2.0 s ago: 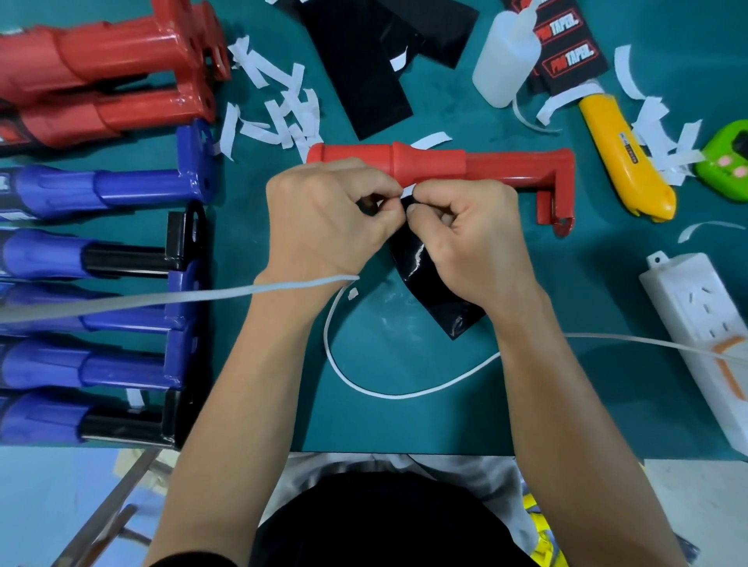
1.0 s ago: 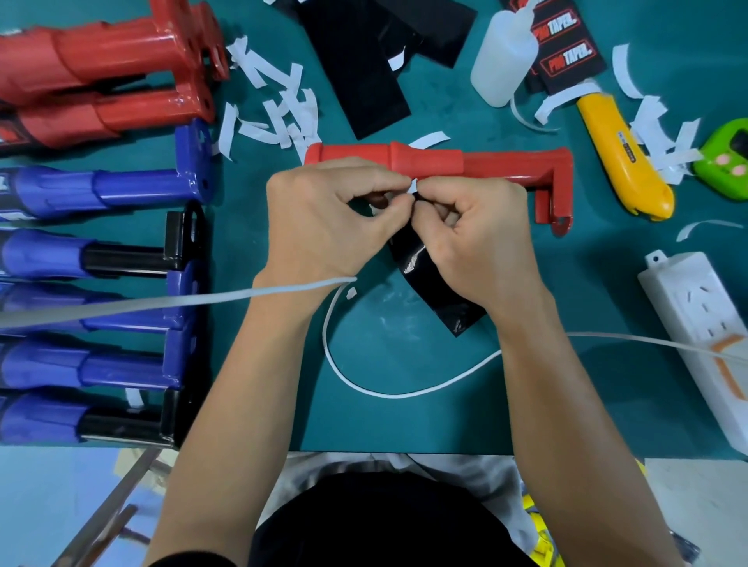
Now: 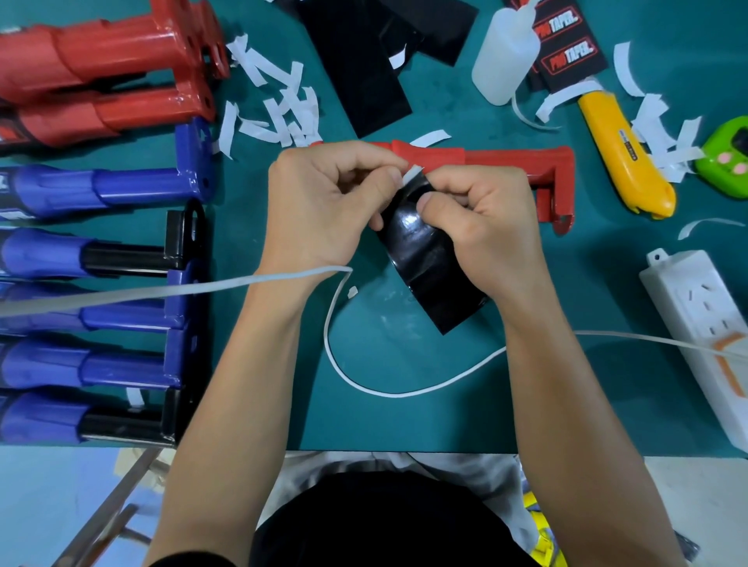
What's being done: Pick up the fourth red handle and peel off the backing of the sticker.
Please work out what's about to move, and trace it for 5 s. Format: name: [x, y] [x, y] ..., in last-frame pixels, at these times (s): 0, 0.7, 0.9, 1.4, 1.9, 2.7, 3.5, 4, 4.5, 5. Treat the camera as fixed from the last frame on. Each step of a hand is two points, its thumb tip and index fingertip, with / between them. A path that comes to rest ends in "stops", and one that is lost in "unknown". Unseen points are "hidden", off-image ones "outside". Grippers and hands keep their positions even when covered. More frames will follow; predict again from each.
black ProTaper sticker with white backing strip: [428, 251] [440, 240] [436, 240] [432, 244] [423, 236] [418, 254] [419, 263] [443, 232] [420, 242] [420, 227]
left hand: [385, 173]/[406, 165] [400, 181]/[408, 157] [393, 178]/[403, 145] [391, 179]/[400, 138] [403, 188]/[400, 182] [397, 199]/[413, 187] [399, 206]/[412, 203] [421, 207]/[443, 153] [413, 206]/[436, 150] [405, 188]/[410, 148]
right hand: [422, 202]/[434, 227] [453, 156]/[454, 201] [450, 157]/[450, 200] [431, 175]/[432, 180] [450, 162]/[467, 144] [444, 174]/[432, 184] [450, 183]/[437, 201] [457, 173]/[439, 156] [447, 178]/[435, 155] [427, 188]/[415, 170]

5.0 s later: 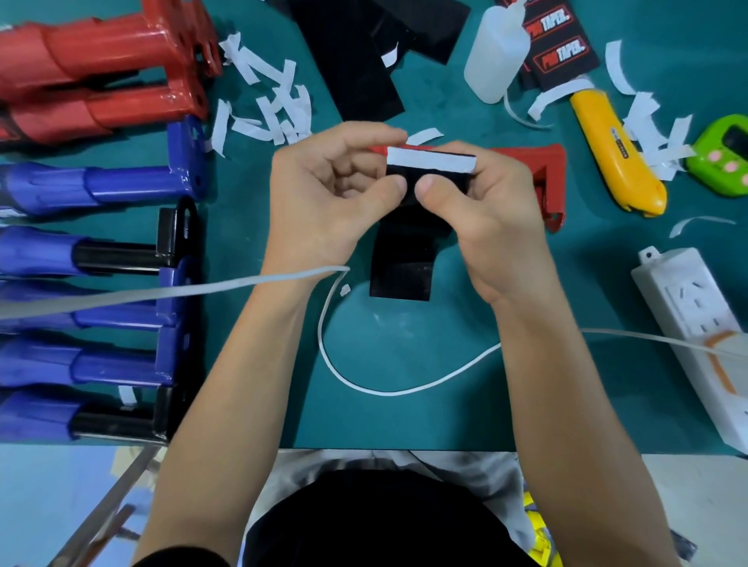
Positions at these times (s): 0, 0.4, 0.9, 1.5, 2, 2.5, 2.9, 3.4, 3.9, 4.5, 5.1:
black ProTaper sticker with white backing strip: [411, 224] [426, 248] [435, 270] [435, 274] [432, 276] [426, 278] [422, 278] [422, 277] [430, 259] [429, 269] [431, 276]
left hand: [396, 186]/[401, 145] [394, 176]/[398, 179] [386, 194]/[396, 201] [386, 198]/[394, 203] [383, 201]/[390, 208] [386, 207]/[390, 202] [379, 203]/[390, 201] [388, 200]/[383, 207] [391, 178]/[394, 184] [380, 196]/[390, 200] [388, 204]/[394, 208]
right hand: [418, 185]/[405, 167] [420, 193]/[407, 194] [416, 206]/[406, 218] [413, 211]/[402, 222] [411, 214]/[404, 230] [408, 213]/[404, 231] [406, 215]/[398, 230] [407, 211]/[410, 231] [420, 194]/[419, 210] [412, 211]/[432, 230] [414, 214]/[431, 238]

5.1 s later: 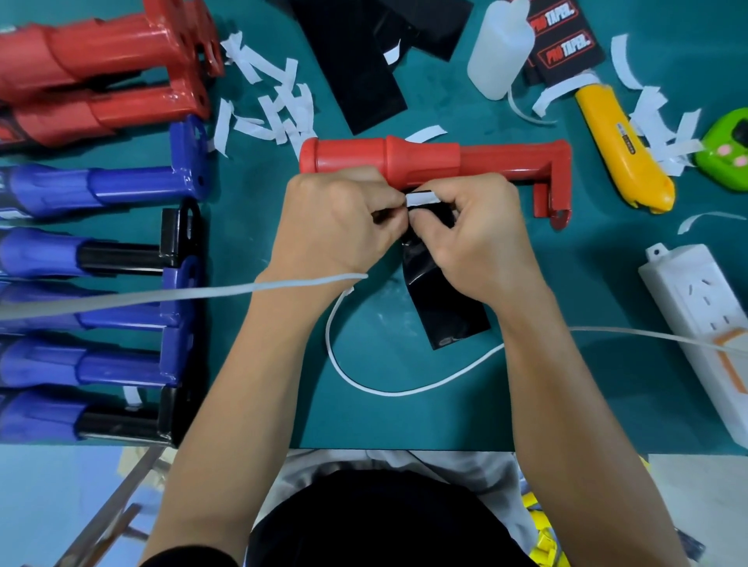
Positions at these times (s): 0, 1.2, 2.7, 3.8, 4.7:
black ProTaper sticker with white backing strip: [435, 275] [442, 258] [453, 265] [438, 253] [425, 247]
left hand: [392, 202]/[397, 206] [397, 188]/[409, 186] [393, 226]/[415, 221] [414, 191]/[411, 200] [390, 170]/[414, 160]
right hand: [417, 213]/[435, 236] [423, 199]/[433, 221] [434, 234]/[428, 239] [431, 175]/[434, 199] [435, 179]/[407, 176]

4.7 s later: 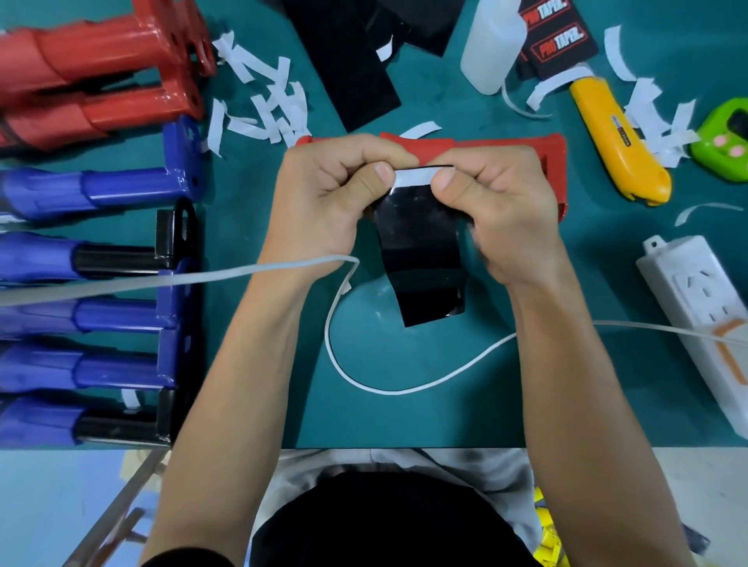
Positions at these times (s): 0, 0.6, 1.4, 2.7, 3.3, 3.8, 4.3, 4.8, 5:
black ProTaper sticker with white backing strip: [422, 243] [426, 247] [405, 238] [417, 252] [416, 255] [403, 260] [385, 259] [381, 230] [385, 232]
left hand: [385, 167]/[408, 156] [396, 163]/[407, 117] [396, 165]/[409, 157] [391, 181]/[408, 174] [397, 187]/[412, 185] [392, 192]/[409, 204] [393, 220]/[418, 221] [381, 182]/[387, 186] [387, 182]/[400, 183]
right hand: [430, 175]/[402, 173] [437, 182]/[413, 175] [431, 169]/[421, 191] [427, 178]/[429, 183] [424, 196]/[431, 202] [426, 198]/[429, 207] [413, 212]/[412, 225] [442, 170]/[437, 169] [425, 188]/[424, 177]

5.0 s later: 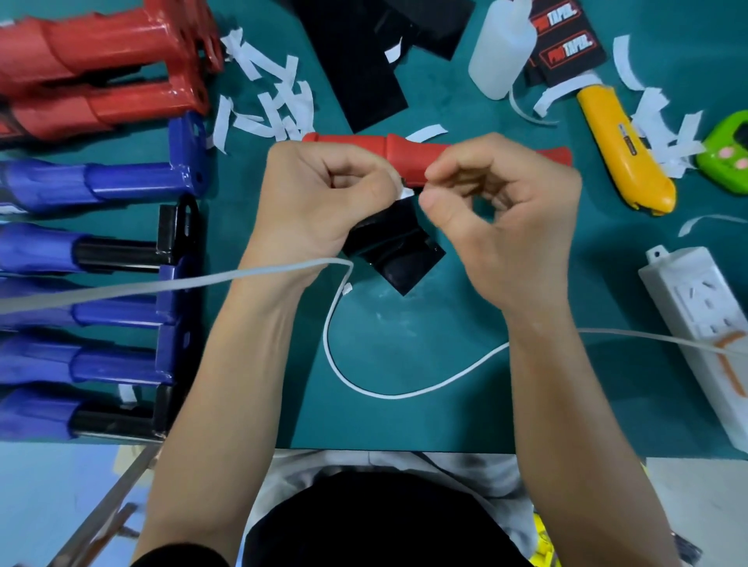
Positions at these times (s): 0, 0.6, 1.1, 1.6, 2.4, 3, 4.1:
black ProTaper sticker with white backing strip: [389, 234] [396, 240] [395, 237] [395, 238] [386, 236] [395, 244] [402, 247]
left hand: [392, 185]/[405, 186] [408, 197]/[416, 201] [404, 186]/[411, 194] [399, 189]/[409, 194] [388, 172]/[393, 175] [407, 192]/[409, 194] [410, 192]/[410, 181]
right hand: [430, 191]/[429, 181] [422, 201]/[424, 205] [420, 191]/[426, 202] [429, 187]/[432, 168] [461, 163]/[471, 162] [423, 199]/[422, 203] [414, 216]/[409, 221]

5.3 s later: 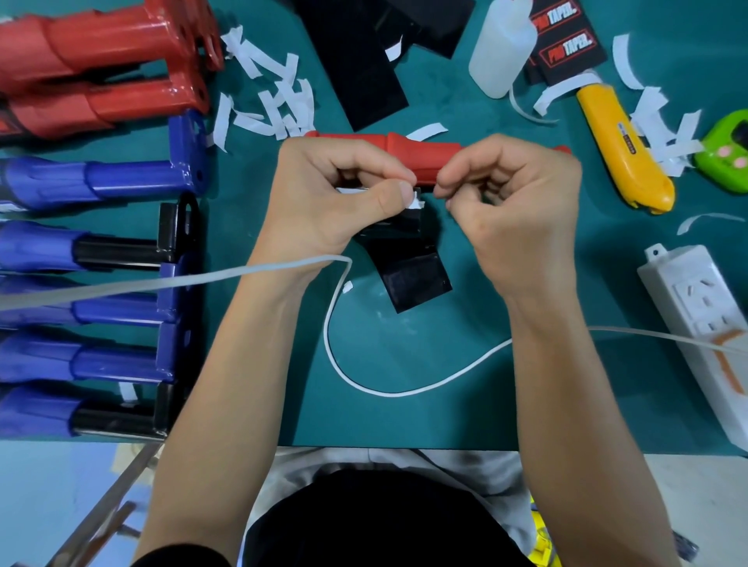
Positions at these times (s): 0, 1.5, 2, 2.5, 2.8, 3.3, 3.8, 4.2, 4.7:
black ProTaper sticker with white backing strip: [400, 246] [400, 250] [417, 241] [413, 241] [407, 244] [396, 243] stops
right hand: [457, 197]/[440, 179] [425, 205]/[423, 209] [434, 181]/[434, 184] [434, 188]/[427, 198] [427, 186]/[424, 191] [433, 196]/[428, 193] [417, 200]/[420, 183] [414, 182]/[417, 188] [424, 183]/[418, 187]

